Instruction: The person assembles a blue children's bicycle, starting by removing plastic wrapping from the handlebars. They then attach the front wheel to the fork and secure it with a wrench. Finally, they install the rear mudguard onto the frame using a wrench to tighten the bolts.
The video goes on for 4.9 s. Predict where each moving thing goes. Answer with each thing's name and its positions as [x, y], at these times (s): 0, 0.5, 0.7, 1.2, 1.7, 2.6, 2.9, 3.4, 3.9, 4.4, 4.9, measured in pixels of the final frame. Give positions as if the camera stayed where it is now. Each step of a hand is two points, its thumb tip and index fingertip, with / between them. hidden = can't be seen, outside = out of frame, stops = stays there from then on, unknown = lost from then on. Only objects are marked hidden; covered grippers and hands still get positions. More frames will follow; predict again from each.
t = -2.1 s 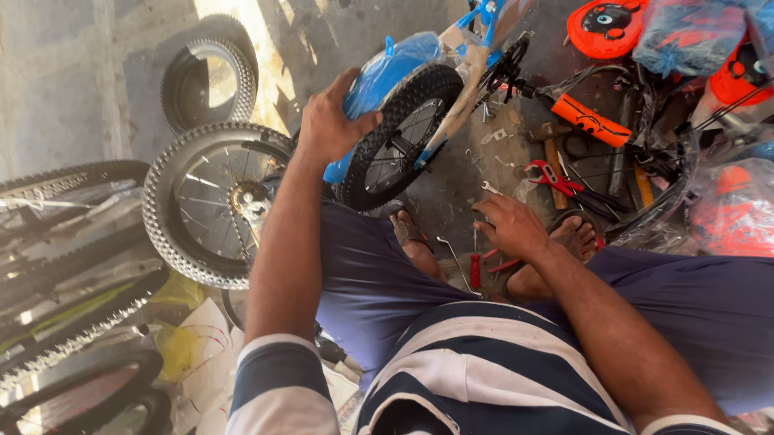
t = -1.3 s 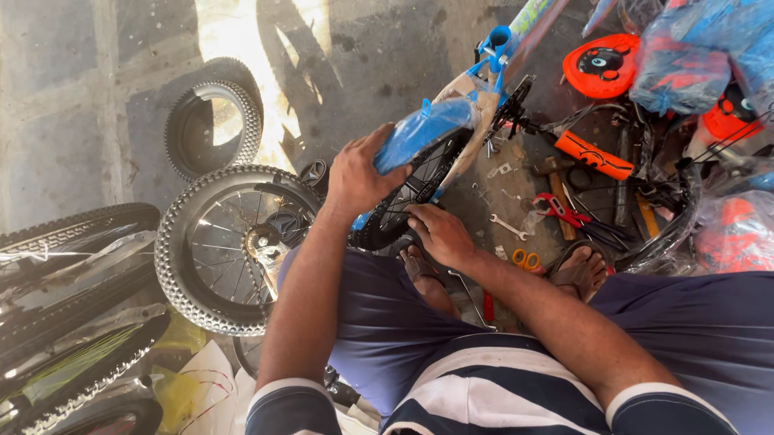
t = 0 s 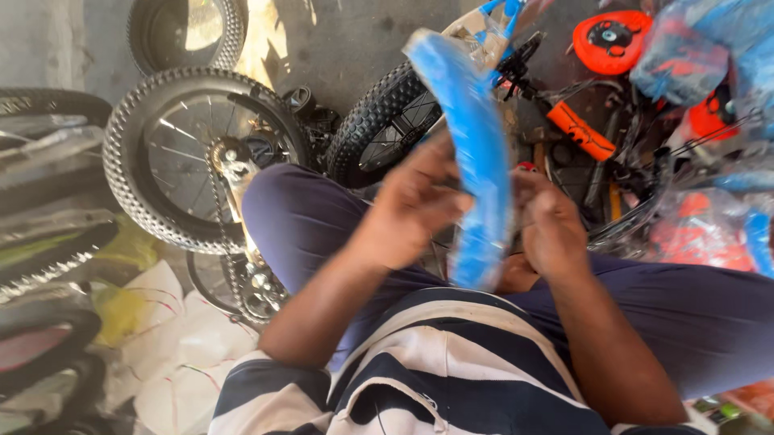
short blue plastic-wrapped mudguard: [479, 151] [614, 89] [617, 118] [629, 160] stops
long blue mudguard with red reflector: [759, 242] [759, 242] [759, 242] [759, 242] [759, 242] outside outside [367, 8] [365, 22] [396, 86] [391, 110]
left hand: [469, 206]/[472, 130] [415, 223]/[390, 182] [260, 207]/[251, 197] [276, 222]/[270, 210] [336, 144]/[322, 134] [367, 166]/[336, 116] [518, 167]/[480, 13] [381, 80]/outside [367, 82]/outside [370, 69]/[376, 45] [367, 111]/[370, 109]
right hand: [531, 205]/[501, 181] [544, 180]/[566, 146] [538, 183]/[554, 155] [631, 136]/[648, 113] [567, 290]/[568, 284] outside outside [446, 145]/[447, 122] [402, 158]/[427, 104] [406, 150]/[404, 155] [404, 165]/[399, 170]

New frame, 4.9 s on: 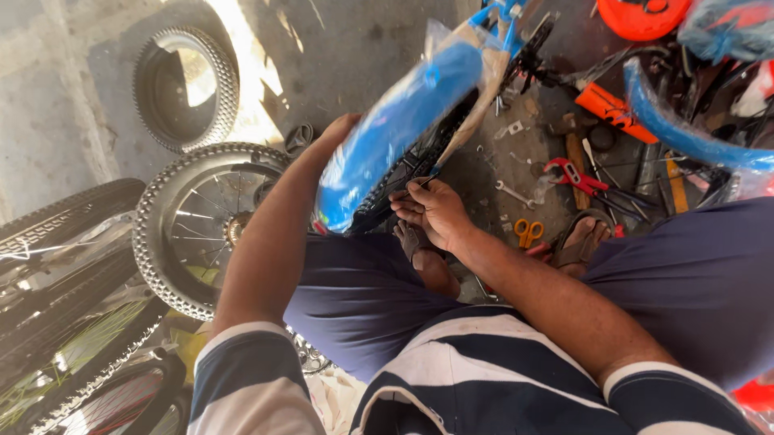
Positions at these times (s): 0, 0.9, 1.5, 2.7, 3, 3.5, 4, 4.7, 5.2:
long blue mudguard with red reflector: [393, 127] [395, 140] [394, 149] [403, 150] [408, 141] [425, 137] [426, 130] [388, 138] [386, 131]
blue children's bicycle: [493, 51] [493, 51] [493, 51] [477, 55] [475, 52] [463, 69] [460, 61] [462, 46] [462, 45]
left hand: [372, 130]/[376, 125] [374, 132]/[370, 128] [376, 140]/[373, 136] [372, 140]/[376, 134] [374, 135]/[376, 131] [388, 141]/[387, 136] [381, 125]/[384, 123] [365, 133]/[365, 128] [366, 140]/[366, 135]
right hand: [414, 183]/[411, 188] [420, 195]/[414, 199] [414, 194]/[410, 200] [441, 150]/[452, 152] [440, 144]/[449, 139] [439, 152]/[449, 143] [436, 147]/[448, 143] [424, 141]/[438, 138] [426, 141]/[439, 137]

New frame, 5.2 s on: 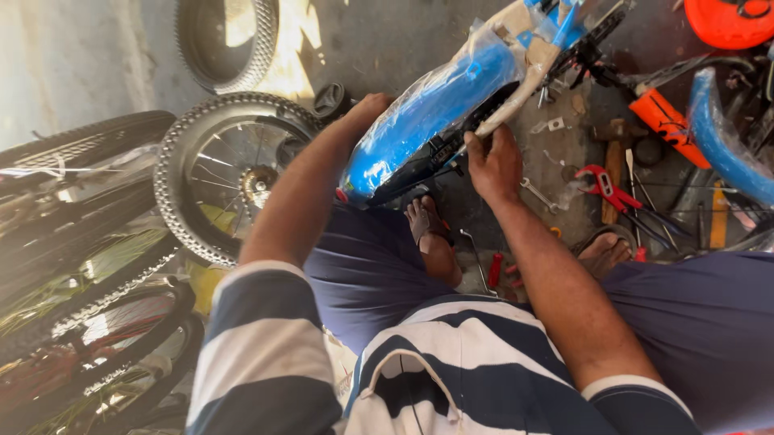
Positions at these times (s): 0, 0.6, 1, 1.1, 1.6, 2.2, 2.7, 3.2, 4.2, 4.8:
long blue mudguard with red reflector: [426, 111] [423, 110] [427, 113] [427, 107] [419, 99] [419, 108] [413, 111] [410, 110] [434, 107] [451, 89]
blue children's bicycle: [535, 39] [518, 36] [528, 36] [530, 35] [534, 30] [535, 48] [527, 48] [527, 49] [543, 50] [541, 37]
left hand: [403, 118]/[404, 111] [376, 198]/[357, 141] [391, 197]/[366, 160] [391, 195]/[366, 161] [370, 125]/[369, 122] [404, 111]/[408, 114] [398, 112]/[397, 111] [397, 108]/[396, 112] [387, 118]/[383, 118] [417, 163]/[386, 117]

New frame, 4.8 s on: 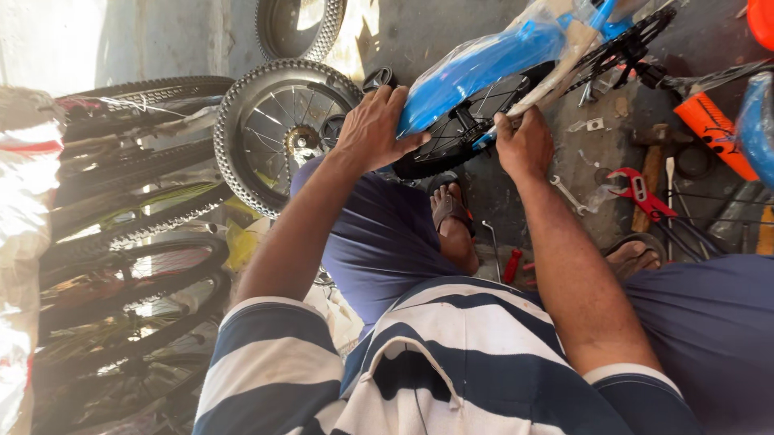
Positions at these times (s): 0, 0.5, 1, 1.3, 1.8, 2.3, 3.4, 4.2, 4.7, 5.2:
long blue mudguard with red reflector: [472, 70] [468, 68] [469, 71] [476, 76] [488, 63] [481, 60] [458, 68] [417, 58] stops
blue children's bicycle: [577, 29] [569, 28] [570, 28] [581, 25] [547, 32] [546, 26] [459, 21] stops
left hand: [427, 142]/[403, 93] [438, 127]/[418, 65] [435, 126]/[430, 62] [448, 125]/[449, 64] [471, 93]/[469, 33] [482, 99]/[476, 23] [417, 135]/[392, 81] [337, 139]/[306, 114] [419, 211]/[423, 202] [397, 185]/[393, 177]
right hand: [496, 117]/[515, 115] [485, 122]/[504, 120] [485, 121]/[505, 121] [537, 84]/[561, 73] [540, 83]/[555, 64] [546, 73]/[565, 54] [549, 85]/[565, 76] [549, 189]/[566, 176] [592, 198]/[609, 186] [580, 192]/[585, 174]

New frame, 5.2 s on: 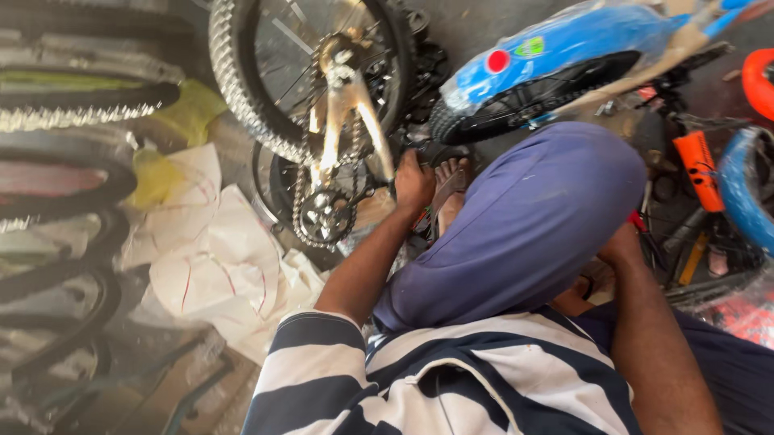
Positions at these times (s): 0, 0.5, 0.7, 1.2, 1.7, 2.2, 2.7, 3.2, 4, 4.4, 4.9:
white bicycle frame with wheel and chain: [340, 60] [340, 60] [340, 60] [359, 58] [353, 54] [340, 64] [280, 99] [272, 117] stops
black brake caliper: hidden hidden hidden hidden hidden hidden hidden [387, 155] [725, 138] [661, 186] [617, 206]
left hand: [425, 164]/[422, 154] [440, 151]/[443, 122] [444, 142]/[445, 128] [435, 163]/[430, 165] [437, 152]/[426, 147] [420, 155]/[410, 161] [389, 138]/[392, 140] [393, 148]/[385, 162] outside/[750, 44] [664, 193]/[662, 149] [618, 226]/[618, 181]
right hand: [584, 228]/[591, 214] [589, 243]/[594, 233] [587, 246]/[596, 234] [588, 235]/[588, 230] [586, 234]/[586, 222] [578, 239]/[585, 230] [576, 248]/[582, 233] [581, 233]/[585, 227] [672, 173]/[767, 129] [631, 191]/[632, 182] [646, 192]/[619, 201]

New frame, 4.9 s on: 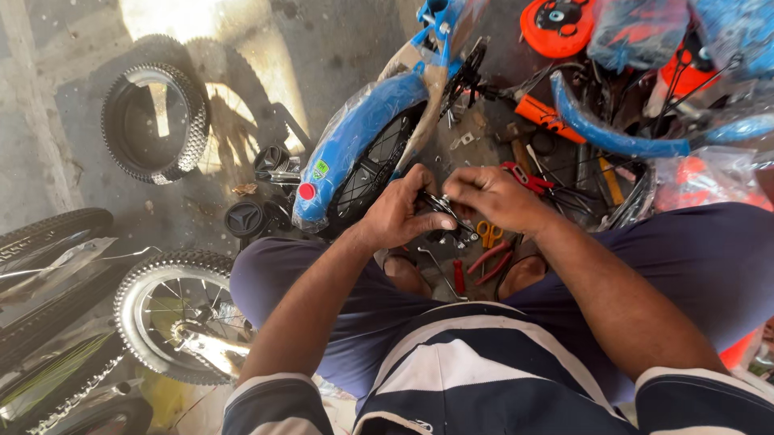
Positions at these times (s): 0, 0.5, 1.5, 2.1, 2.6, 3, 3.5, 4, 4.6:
black brake caliper: [443, 210] [445, 212] [440, 214] [438, 213] [441, 209] [443, 203] [420, 154] [438, 135] [416, 132]
left hand: [450, 227]/[429, 193] [450, 229]/[433, 194] [451, 225]/[433, 175] [450, 227]/[429, 145] [454, 227]/[432, 144] [446, 217]/[441, 185] [385, 142]/[398, 139] [409, 155]/[438, 134] [404, 157]/[425, 128]
right hand: [450, 187]/[446, 202] [457, 201]/[450, 193] [455, 197]/[444, 198] [446, 201]/[437, 201] [480, 153]/[463, 170] [429, 298]/[436, 301] [428, 196]/[427, 197] [467, 164]/[453, 173] [479, 190]/[476, 184]

